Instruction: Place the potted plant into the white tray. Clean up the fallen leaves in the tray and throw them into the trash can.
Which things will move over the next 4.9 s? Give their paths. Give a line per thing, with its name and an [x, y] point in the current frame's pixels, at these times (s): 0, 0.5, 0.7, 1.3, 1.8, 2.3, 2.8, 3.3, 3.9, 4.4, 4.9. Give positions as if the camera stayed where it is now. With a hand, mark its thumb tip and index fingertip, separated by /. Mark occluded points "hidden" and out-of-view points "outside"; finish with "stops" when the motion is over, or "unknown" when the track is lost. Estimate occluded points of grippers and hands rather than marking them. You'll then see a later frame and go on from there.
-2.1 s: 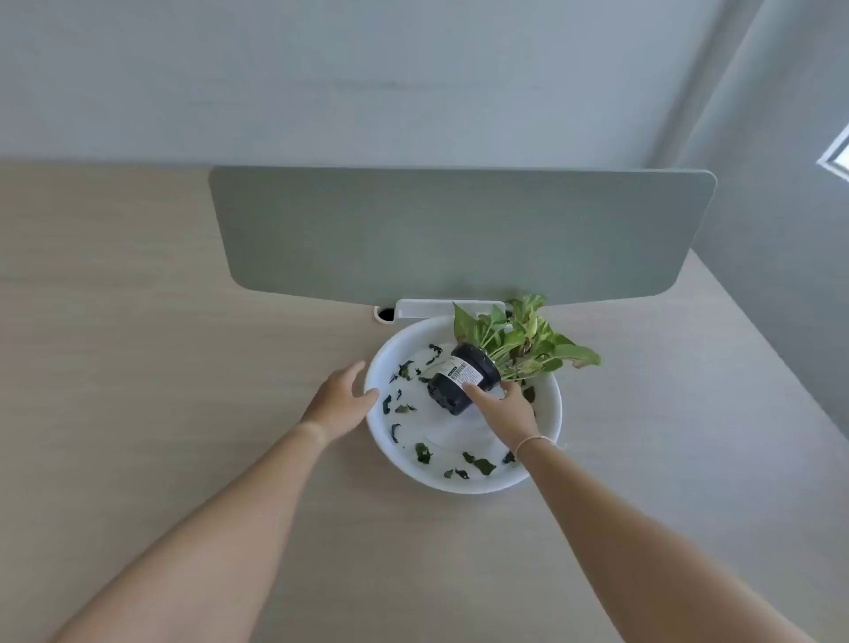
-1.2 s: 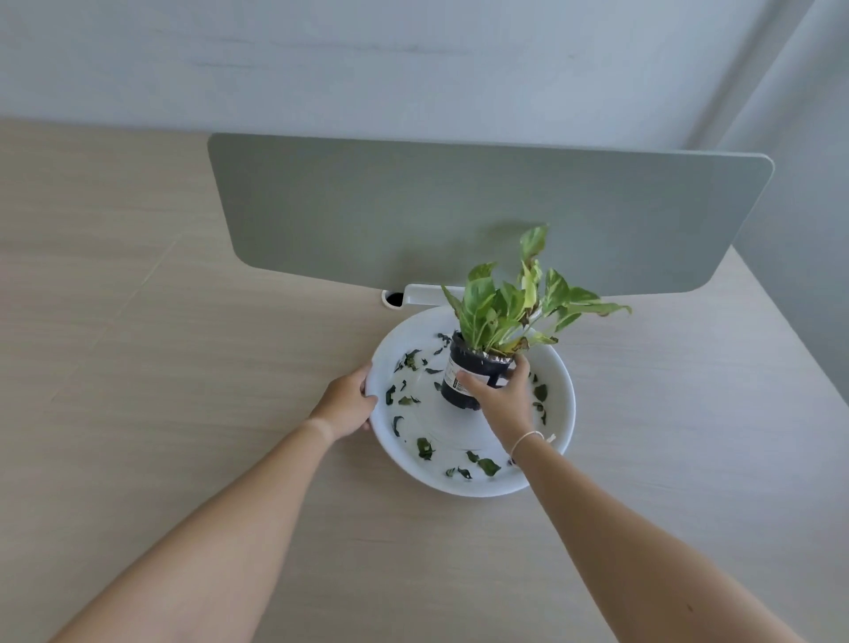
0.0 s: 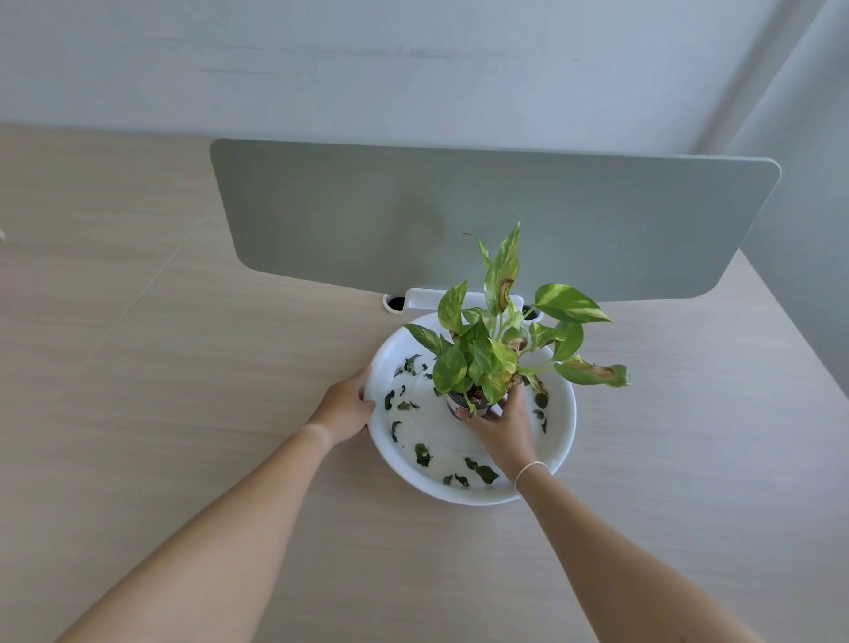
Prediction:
bunch of fallen leaf scraps: [403, 426] [403, 426] [403, 426] [403, 426] [419, 445] [420, 446] [437, 471] [433, 465] [432, 466] [448, 486] [442, 478]
bunch of fallen leaf scraps: [484, 472] [484, 472] [484, 472] [484, 472] [484, 472] [484, 472] [493, 471] [501, 468] [496, 471] [484, 484] [492, 476]
left hand: [367, 402]/[381, 367] [367, 402]/[381, 377] [369, 397]/[376, 367] [400, 395]/[409, 368] [408, 411]/[409, 402] [409, 413]/[408, 415] [424, 447]/[421, 458] [420, 422]/[432, 397] [411, 428]/[412, 433] [464, 480]/[432, 461] [428, 464]/[421, 450]
right hand: [456, 414]/[483, 381] [478, 409]/[512, 382] [502, 409]/[525, 373] [535, 400]/[522, 378] [533, 389]/[519, 376] [539, 401]/[530, 403] [528, 441]/[523, 441] [547, 424]/[525, 404] [529, 432]/[522, 422] [472, 469]/[505, 438] [494, 469]/[504, 435]

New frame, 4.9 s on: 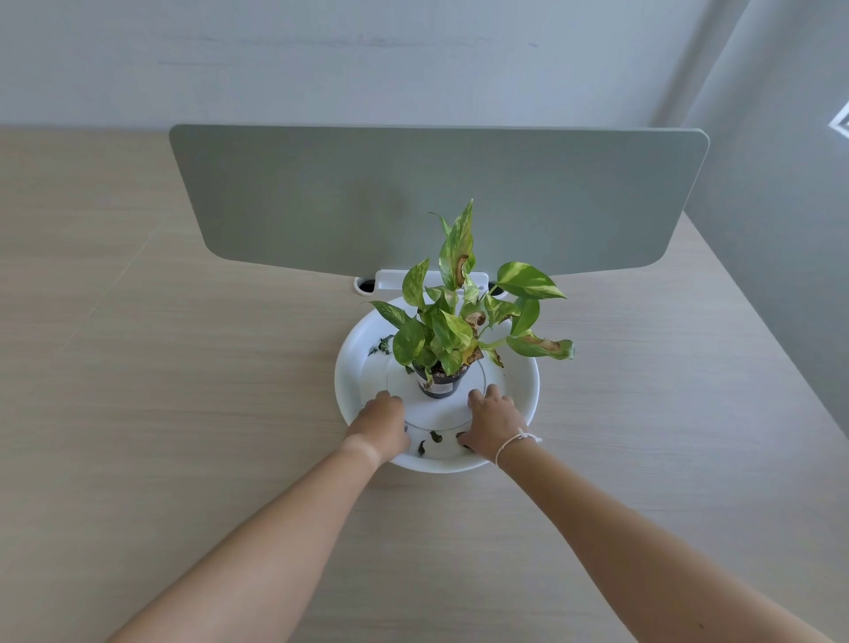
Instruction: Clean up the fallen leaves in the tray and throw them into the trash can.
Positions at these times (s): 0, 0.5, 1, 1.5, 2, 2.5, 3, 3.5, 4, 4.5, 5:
bunch of fallen leaf scraps: [414, 444] [410, 433] [408, 433] [410, 430] [406, 430] [403, 430] hidden hidden hidden hidden hidden
bunch of fallen leaf scraps: [462, 440] hidden hidden hidden [438, 435] [435, 436] [439, 435] [453, 427] [468, 420] [483, 412] [512, 415]
left hand: [400, 432]/[393, 420] [429, 445]/[403, 424] [402, 430]/[403, 422] [396, 429]/[409, 434] [389, 426]/[398, 434] [394, 431]/[399, 430] [386, 426]/[395, 430] [389, 424]/[396, 430] [389, 424]/[398, 430] [376, 415]/[388, 421] [408, 425]/[418, 434]
right hand: [462, 433]/[472, 402] [482, 420]/[476, 415] [486, 418]/[478, 412] [466, 418]/[456, 423] [445, 429]/[426, 427] [423, 445]/[431, 436] [455, 431]/[445, 431] [488, 413]/[484, 413] [491, 415]/[482, 417] [495, 404]/[491, 401] [528, 414]/[522, 420]

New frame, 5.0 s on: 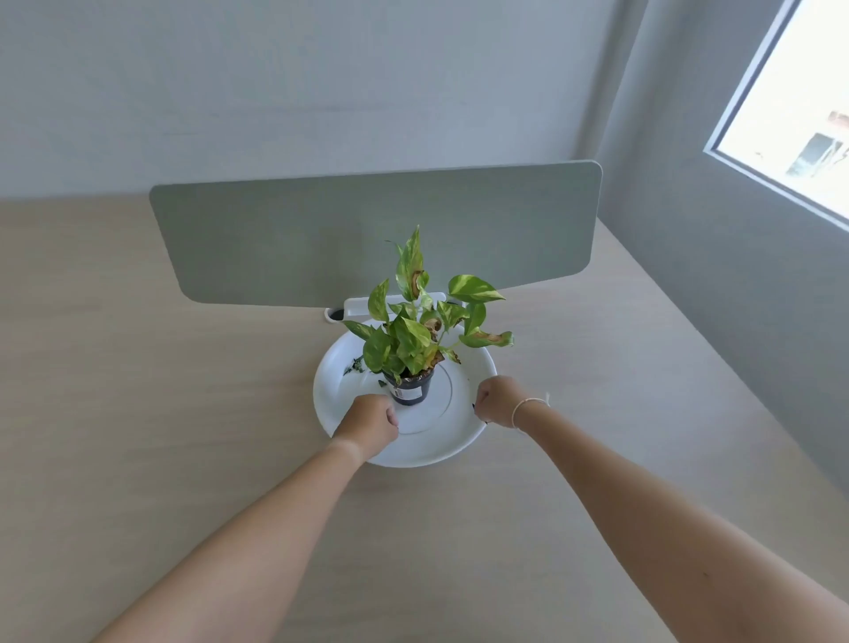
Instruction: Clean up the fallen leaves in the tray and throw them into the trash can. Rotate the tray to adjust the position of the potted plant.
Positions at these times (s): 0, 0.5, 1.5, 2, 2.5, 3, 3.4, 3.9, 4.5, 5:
bunch of fallen leaf scraps: [475, 407] [691, 461] outside hidden hidden hidden hidden hidden hidden hidden
left hand: [384, 426]/[394, 431] [590, 455]/[596, 464] outside outside [782, 570]/[788, 563] [433, 441]/[439, 428] [336, 444]/[349, 440] [330, 405]/[326, 382] [350, 414]/[333, 398] [349, 419]/[342, 405]
right hand: [488, 403]/[485, 411] [703, 466]/[708, 478] outside outside outside [544, 438]/[534, 455] [480, 431]/[482, 447] [492, 413]/[478, 411] [461, 411]/[468, 405] [479, 430]/[480, 394]

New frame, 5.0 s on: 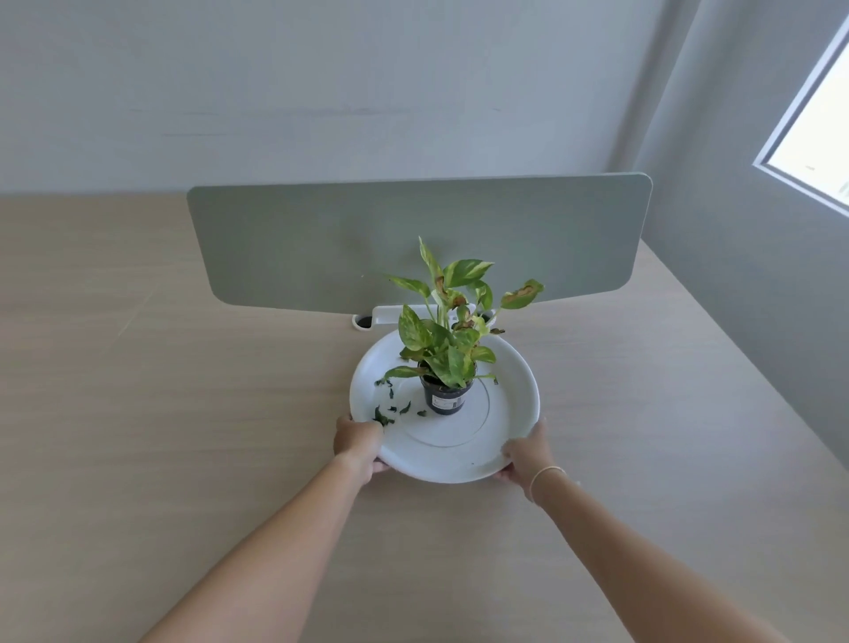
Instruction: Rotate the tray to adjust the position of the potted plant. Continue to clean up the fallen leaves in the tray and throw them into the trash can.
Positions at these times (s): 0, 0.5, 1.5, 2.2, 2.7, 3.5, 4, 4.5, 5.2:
round white tray: [444, 402] [443, 432] [446, 401] stops
small bunch of dark leaf scraps: [387, 388] [387, 388] [387, 388] [387, 388] [415, 439] [426, 438] stops
small bunch of dark leaf scraps: [383, 416] [383, 416] [383, 416] [383, 416] [453, 437] [451, 440] [453, 438] [458, 440] [470, 443]
left hand: [377, 434]/[370, 418] [340, 428]/[354, 413] [370, 429]/[359, 407] [382, 425]/[395, 412] [388, 421]/[396, 420] [418, 452]/[431, 447] [422, 453]/[424, 452] [409, 447]/[420, 451] [414, 444]/[431, 448]
right hand: [512, 453]/[513, 414] [527, 425]/[536, 405] [530, 439]/[527, 410] [477, 433]/[456, 408] [461, 431]/[442, 424] [460, 444]/[448, 449] [454, 460]/[464, 461] [471, 448]/[466, 449] [482, 440]/[474, 448]

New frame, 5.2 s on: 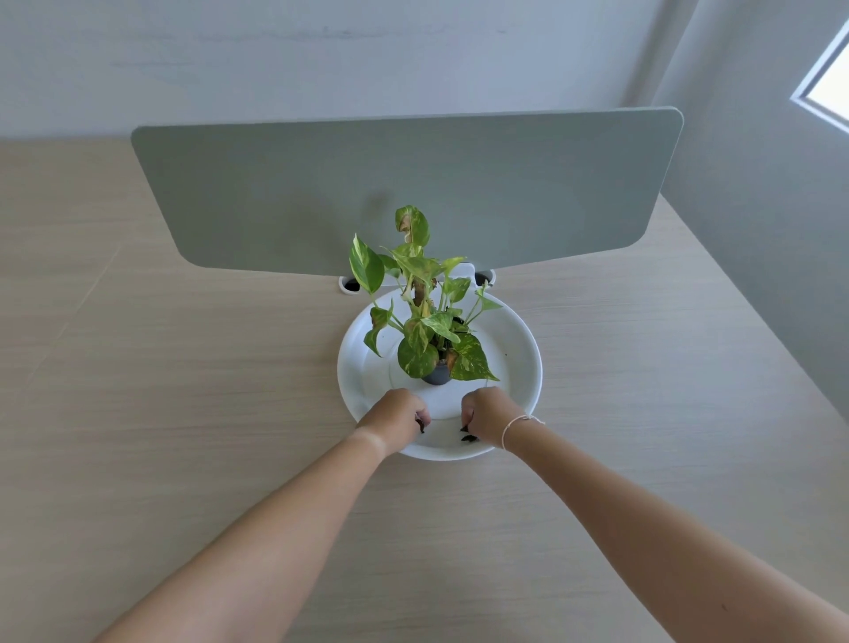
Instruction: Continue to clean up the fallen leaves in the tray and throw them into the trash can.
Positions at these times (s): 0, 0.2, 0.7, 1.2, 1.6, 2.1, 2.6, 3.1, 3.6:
small bunch of dark leaf scraps: [468, 434] [465, 437] [462, 435] [474, 424] [483, 414] [599, 457] outside hidden hidden
left hand: [407, 417]/[426, 421] [415, 428]/[417, 439] [403, 425]/[413, 432] [401, 423]/[414, 427] [406, 419]/[418, 424] [501, 445]/[517, 457] [740, 588]/[768, 609] outside outside
right hand: [480, 413]/[471, 419] [476, 418]/[479, 434] [474, 416]/[469, 420] [474, 419]/[468, 422] [492, 399]/[492, 402] [625, 449]/[612, 448] outside outside outside

